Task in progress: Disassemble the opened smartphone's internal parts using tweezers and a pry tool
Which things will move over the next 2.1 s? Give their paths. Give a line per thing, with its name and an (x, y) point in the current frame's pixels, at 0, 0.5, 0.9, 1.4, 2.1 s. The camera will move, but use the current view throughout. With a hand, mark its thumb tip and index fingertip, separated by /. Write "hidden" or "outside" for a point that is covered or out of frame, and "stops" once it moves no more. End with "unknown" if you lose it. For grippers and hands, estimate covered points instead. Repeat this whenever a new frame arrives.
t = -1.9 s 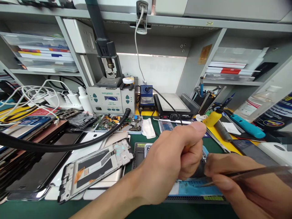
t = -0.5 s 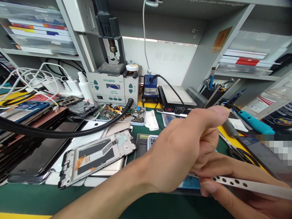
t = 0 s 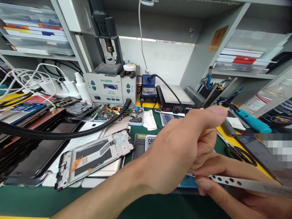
silver perforated tweezers: (234, 182) (232, 172) (233, 171) stops
left hand: (226, 108)/(188, 148) (232, 106)/(187, 146) (232, 106)/(186, 146) (230, 104)/(186, 146) (225, 107)/(189, 149)
right hand: (196, 183)/(194, 181) (194, 179)/(190, 175) (194, 176)/(194, 179) (193, 175)/(191, 178) (195, 175)/(193, 179)

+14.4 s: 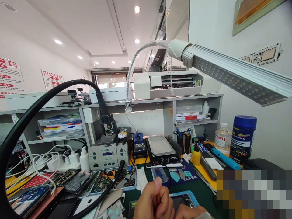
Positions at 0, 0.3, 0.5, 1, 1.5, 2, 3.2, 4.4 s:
silver perforated tweezers: hidden hidden outside outside (196, 209) (197, 213) (196, 212) outside
left hand: (160, 177)/(156, 214) (161, 176)/(159, 215) (162, 176)/(158, 214) (160, 174)/(156, 211) (160, 175)/(155, 211) (157, 174)/(152, 210) (153, 172)/(148, 207) (153, 170)/(146, 204)

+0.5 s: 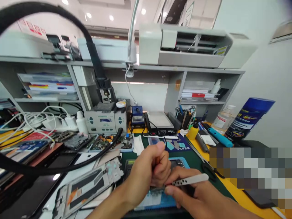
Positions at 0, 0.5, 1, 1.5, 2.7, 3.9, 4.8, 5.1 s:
silver perforated tweezers: (186, 181) (184, 179) (192, 171) (192, 174) (190, 173) (188, 183) (186, 172) (188, 176)
left hand: (165, 141)/(156, 172) (162, 140)/(154, 170) (162, 141)/(154, 170) (159, 140)/(151, 169) (155, 137)/(147, 166) (155, 135)/(144, 164) (147, 131)/(137, 157) (150, 133)/(140, 159)
right hand: (166, 187)/(166, 192) (165, 184)/(165, 194) (174, 175)/(181, 193) (173, 176)/(178, 191) (172, 175)/(180, 196) (170, 185)/(169, 194) (170, 173)/(175, 190) (169, 178)/(175, 197)

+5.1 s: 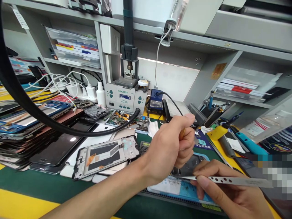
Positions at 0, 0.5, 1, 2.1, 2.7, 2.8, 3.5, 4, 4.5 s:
silver perforated tweezers: (224, 180) (225, 181) (226, 180) (224, 173) (225, 174) stops
slim orange-handled tool: (182, 135) hidden hidden (175, 134) (181, 139) stops
left hand: (194, 117)/(178, 146) (199, 121)/(179, 149) (203, 124)/(181, 153) (183, 115)/(173, 142) (187, 118)/(179, 150) (187, 119)/(179, 150) (187, 118)/(178, 149) (188, 117)/(178, 149) (193, 121)/(180, 151)
right hand: (196, 174)/(199, 195) (197, 175)/(201, 196) (198, 173)/(201, 195) (202, 167)/(204, 185) (201, 167)/(203, 187) (201, 167)/(203, 187) (199, 168)/(201, 187) (201, 166)/(200, 181) (200, 169)/(201, 186)

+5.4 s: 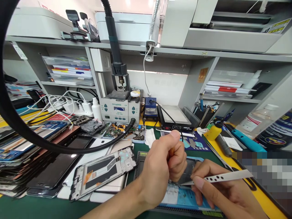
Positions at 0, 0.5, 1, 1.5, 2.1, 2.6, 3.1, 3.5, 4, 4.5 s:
left hand: (181, 131)/(169, 163) (184, 136)/(173, 170) (187, 136)/(177, 169) (183, 122)/(179, 155) (188, 127)/(180, 163) (190, 130)/(180, 169) (190, 130)/(180, 169) (188, 131)/(180, 169) (188, 133)/(180, 171) (188, 133)/(179, 168)
right hand: (195, 175)/(198, 195) (193, 175)/(196, 195) (194, 174)/(198, 195) (194, 174)/(197, 194) (193, 173)/(195, 191) (192, 173)/(195, 192) (193, 175)/(195, 193) (192, 175)/(194, 193) stops

